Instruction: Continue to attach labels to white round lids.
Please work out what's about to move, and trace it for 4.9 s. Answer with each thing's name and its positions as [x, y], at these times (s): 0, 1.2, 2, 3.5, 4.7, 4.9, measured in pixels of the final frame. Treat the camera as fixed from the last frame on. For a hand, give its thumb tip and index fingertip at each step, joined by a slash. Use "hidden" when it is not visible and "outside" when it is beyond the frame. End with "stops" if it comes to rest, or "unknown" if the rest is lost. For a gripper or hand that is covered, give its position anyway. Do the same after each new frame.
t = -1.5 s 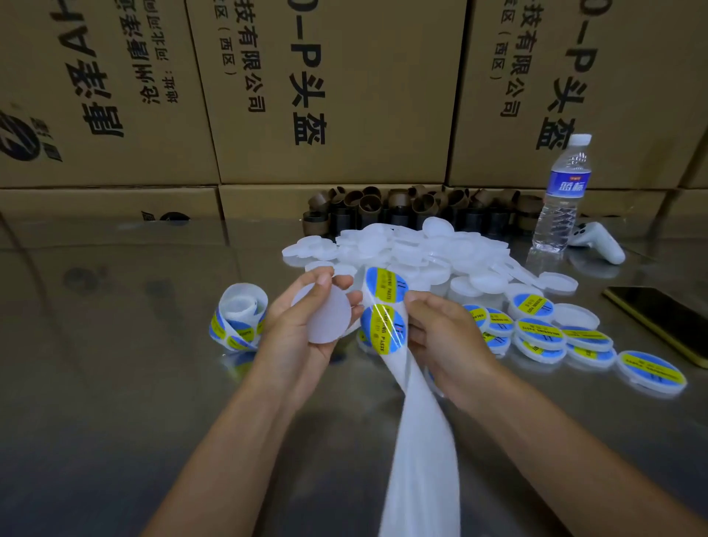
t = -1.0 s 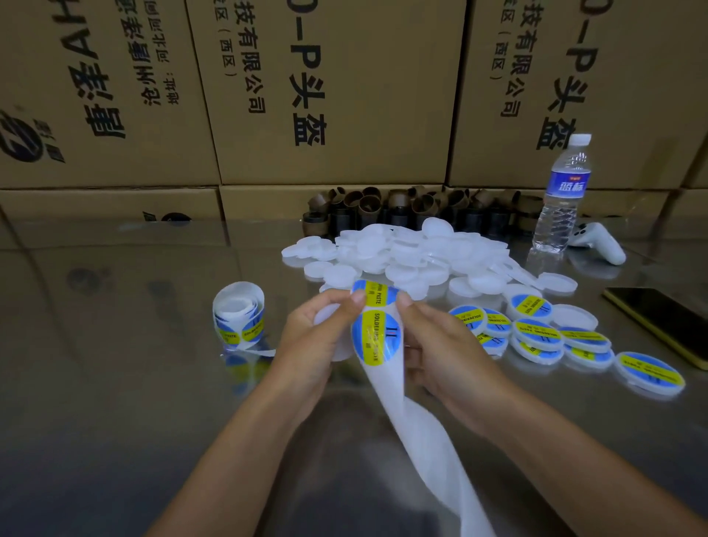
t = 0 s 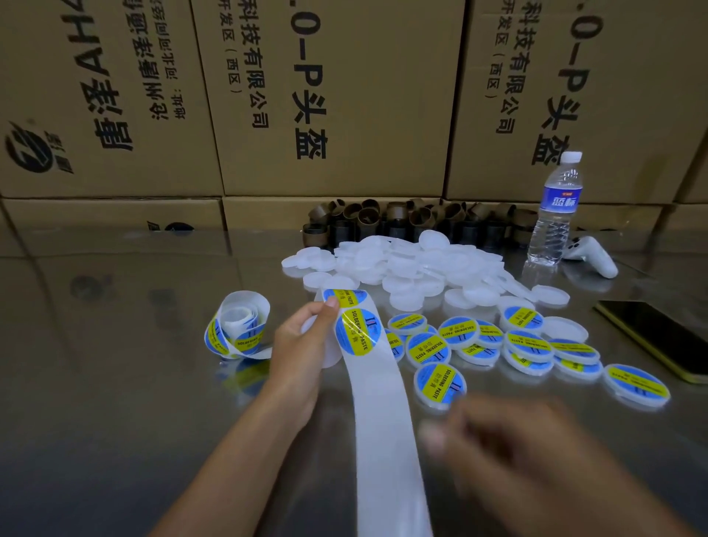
roll of labels with white backing strip: [374, 374] [384, 386] [378, 387] [362, 406] stops
white round lid: [323, 341] [340, 357] [336, 354] [354, 359] [360, 355] [359, 355]
round blue and yellow label: [358, 331] [377, 351] [383, 351] [369, 320] [360, 353] [360, 354]
round blue and yellow label: [344, 298] hidden [367, 316] hidden hidden hidden
left hand: [336, 296]/[349, 310] [364, 316]/[375, 335] [359, 320]/[363, 326] [337, 307]/[381, 321] stops
right hand: [452, 394]/[458, 404] [376, 337]/[372, 317] [397, 336]/[398, 344] [383, 318]/[383, 326] [366, 344]/[380, 346] [368, 342]/[380, 346]

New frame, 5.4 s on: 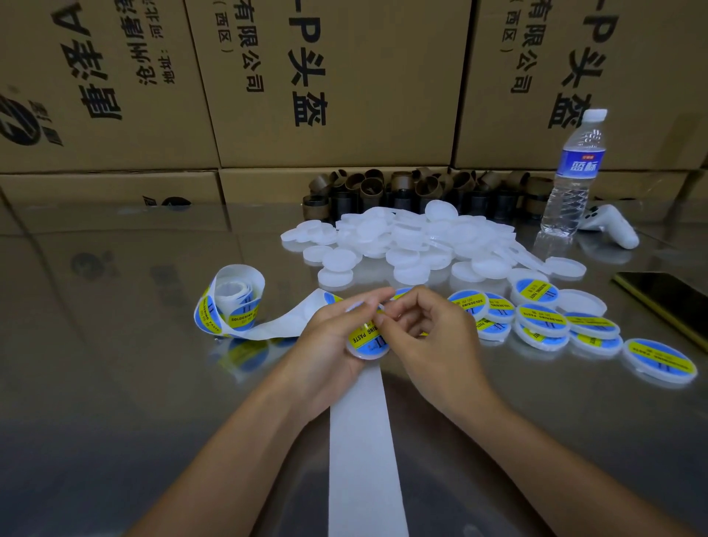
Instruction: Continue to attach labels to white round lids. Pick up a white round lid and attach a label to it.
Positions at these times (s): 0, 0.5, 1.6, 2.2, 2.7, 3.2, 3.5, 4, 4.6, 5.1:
white round lid: [366, 333] [370, 334] [390, 307] [377, 300] [440, 298] [438, 329] stops
white round lid: hidden hidden hidden hidden hidden hidden hidden [440, 272] [361, 305] [338, 303]
round blue and yellow label: [366, 333] [370, 334] [390, 307] [377, 300] [440, 298] [438, 328] stops
left hand: [376, 299]/[400, 293] [374, 301]/[401, 291] [394, 315]/[395, 295] [361, 285]/[379, 288] [349, 290]/[362, 286] [348, 292]/[360, 289] [352, 293]/[366, 291] [351, 294]/[363, 290] [306, 267]/[363, 273] [343, 281]/[352, 263]
right hand: [374, 316]/[383, 321] [376, 304]/[396, 293] [402, 282]/[399, 291] [380, 301]/[387, 281] [454, 289]/[449, 263] [443, 273]/[435, 263] [431, 271]/[416, 258] [426, 269]/[426, 274] [385, 289]/[375, 289] [372, 326]/[377, 318]

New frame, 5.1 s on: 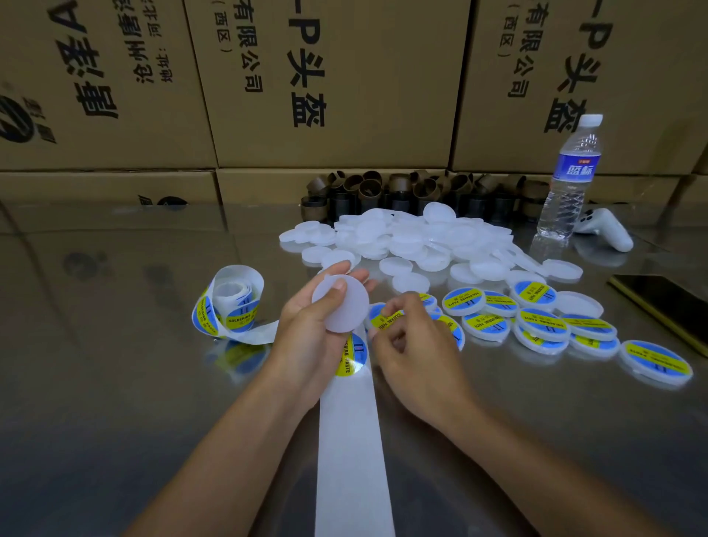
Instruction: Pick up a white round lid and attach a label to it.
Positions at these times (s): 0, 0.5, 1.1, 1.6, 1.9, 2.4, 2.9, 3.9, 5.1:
roll of labels with white backing strip: [348, 393] [386, 364] [381, 363] [379, 364] [380, 365] [368, 366] [380, 364] [380, 369] [408, 380]
white round lid: [340, 303] [328, 302] [339, 321] [342, 323] [343, 325] [339, 327] [334, 319] [338, 306] [358, 308]
round blue and yellow label: [348, 355] [384, 313] [382, 311] [384, 317] [384, 320] [374, 325] [393, 235] [410, 229] [365, 302]
left hand: [344, 281]/[354, 264] [332, 280]/[340, 262] [364, 288]/[374, 293] [372, 294]/[379, 297] [373, 299]/[380, 302] [362, 299]/[374, 297] [366, 297]/[364, 301] [332, 263]/[351, 269] [330, 257]/[373, 270]
right hand: [373, 326]/[378, 318] [395, 305]/[405, 300] [387, 297]/[389, 275] [389, 299]/[386, 290] [389, 302]/[389, 300] [392, 317]/[387, 314] [390, 299]/[391, 261] [367, 322]/[394, 250] [375, 298]/[383, 300]

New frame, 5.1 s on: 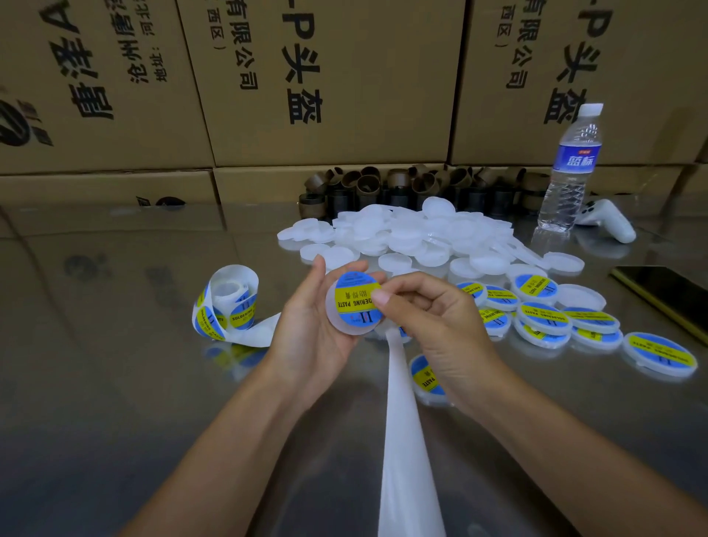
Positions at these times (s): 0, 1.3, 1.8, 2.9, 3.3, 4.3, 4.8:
white round lid: [355, 306] [363, 306] [364, 306] [371, 310] [372, 311] [391, 284] [384, 277]
round blue and yellow label: [360, 299] [363, 304] [364, 305] [371, 308] [372, 310] [391, 284] [384, 277]
left hand: [326, 254]/[370, 266] [337, 257]/[384, 268] [338, 259]/[386, 267] [371, 277]/[395, 267] [370, 279]/[399, 271] [379, 281]/[393, 278] [368, 272]/[391, 270]
right hand: [371, 295]/[379, 297] [371, 301]/[385, 300] [371, 300]/[386, 300] [380, 287]/[398, 304] [381, 280]/[380, 297] [409, 264]/[407, 274] [394, 281]/[398, 262]

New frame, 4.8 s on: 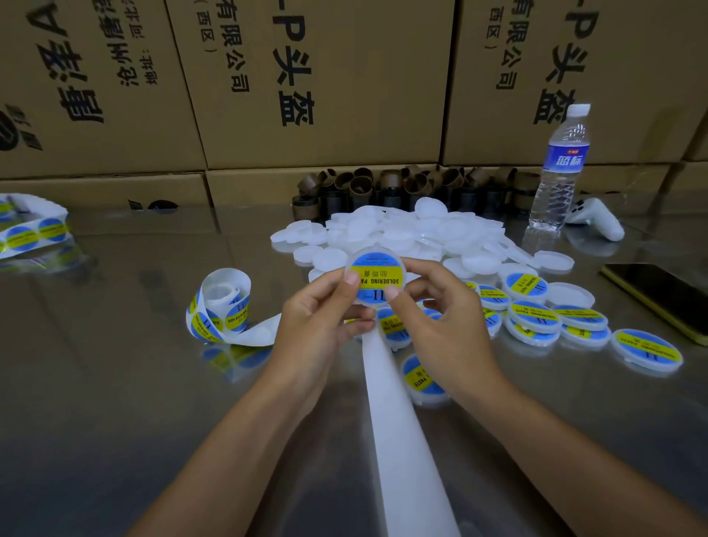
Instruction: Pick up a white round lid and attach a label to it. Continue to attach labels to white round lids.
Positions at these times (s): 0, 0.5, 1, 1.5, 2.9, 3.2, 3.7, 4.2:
roll of labels with white backing strip: [383, 376] [383, 376] [383, 376] [383, 376] [383, 376] [369, 387] [379, 375] [386, 356]
white round lid: [375, 278] [457, 292] [460, 295] hidden [459, 290] stops
white round lid: hidden [403, 279] [403, 279] [397, 277] [346, 309] [337, 310] [332, 309] [341, 328]
round blue and yellow label: [375, 278] [457, 291] [460, 292] hidden [459, 287] stops
round blue and yellow label: hidden [360, 356] [360, 356] [360, 356] [360, 356] [376, 373] [379, 337] [395, 309]
left hand: [359, 274]/[381, 271] [328, 278]/[333, 278] [343, 291]/[340, 284] [337, 287]/[341, 279] [353, 279]/[371, 277] [337, 278]/[350, 276] [333, 275]/[343, 271] [354, 279]/[370, 298]
right hand: [385, 282]/[389, 263] [468, 284]/[465, 259] [460, 290]/[473, 267] [388, 270]/[401, 262] [370, 296]/[355, 302] [350, 350]/[348, 328] [355, 341]/[375, 313] [368, 307]/[381, 281]

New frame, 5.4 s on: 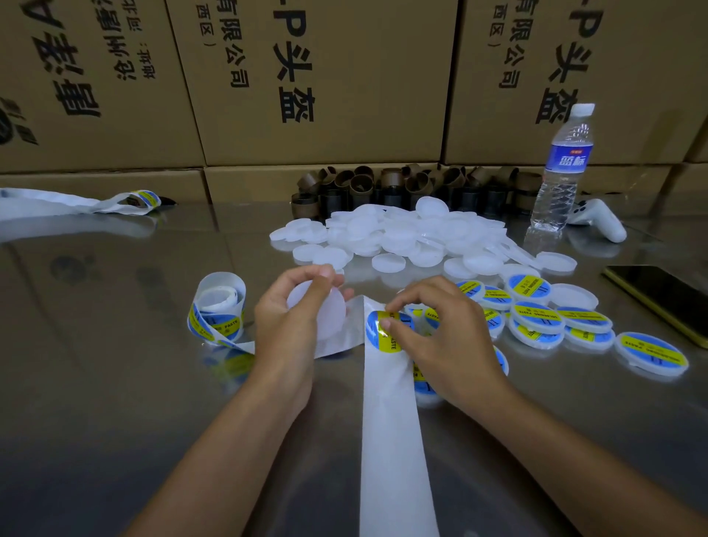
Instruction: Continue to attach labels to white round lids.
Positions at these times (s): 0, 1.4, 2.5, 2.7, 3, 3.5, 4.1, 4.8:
roll of labels with white backing strip: [387, 369] [377, 413] stops
white round lid: [317, 310] [350, 319] [361, 317] [362, 317] [364, 318] [370, 322] [377, 319] [390, 300]
round blue and yellow label: [386, 331] [380, 291] [361, 315] [362, 316] [364, 317] [370, 321] [377, 319] [390, 298]
left hand: [330, 269]/[335, 272] [325, 265]/[374, 277] [336, 272]/[375, 278] [344, 274]/[378, 276] [374, 300]/[382, 276] [374, 291]/[391, 278] [371, 289]/[392, 270] [381, 296]/[391, 294]
right hand: [381, 318]/[386, 315] [396, 280]/[384, 283] [369, 312]/[375, 303] [369, 313]/[377, 305] [371, 311]/[379, 304] [381, 300]/[387, 313] [380, 291]/[372, 312] [401, 277]/[392, 300]

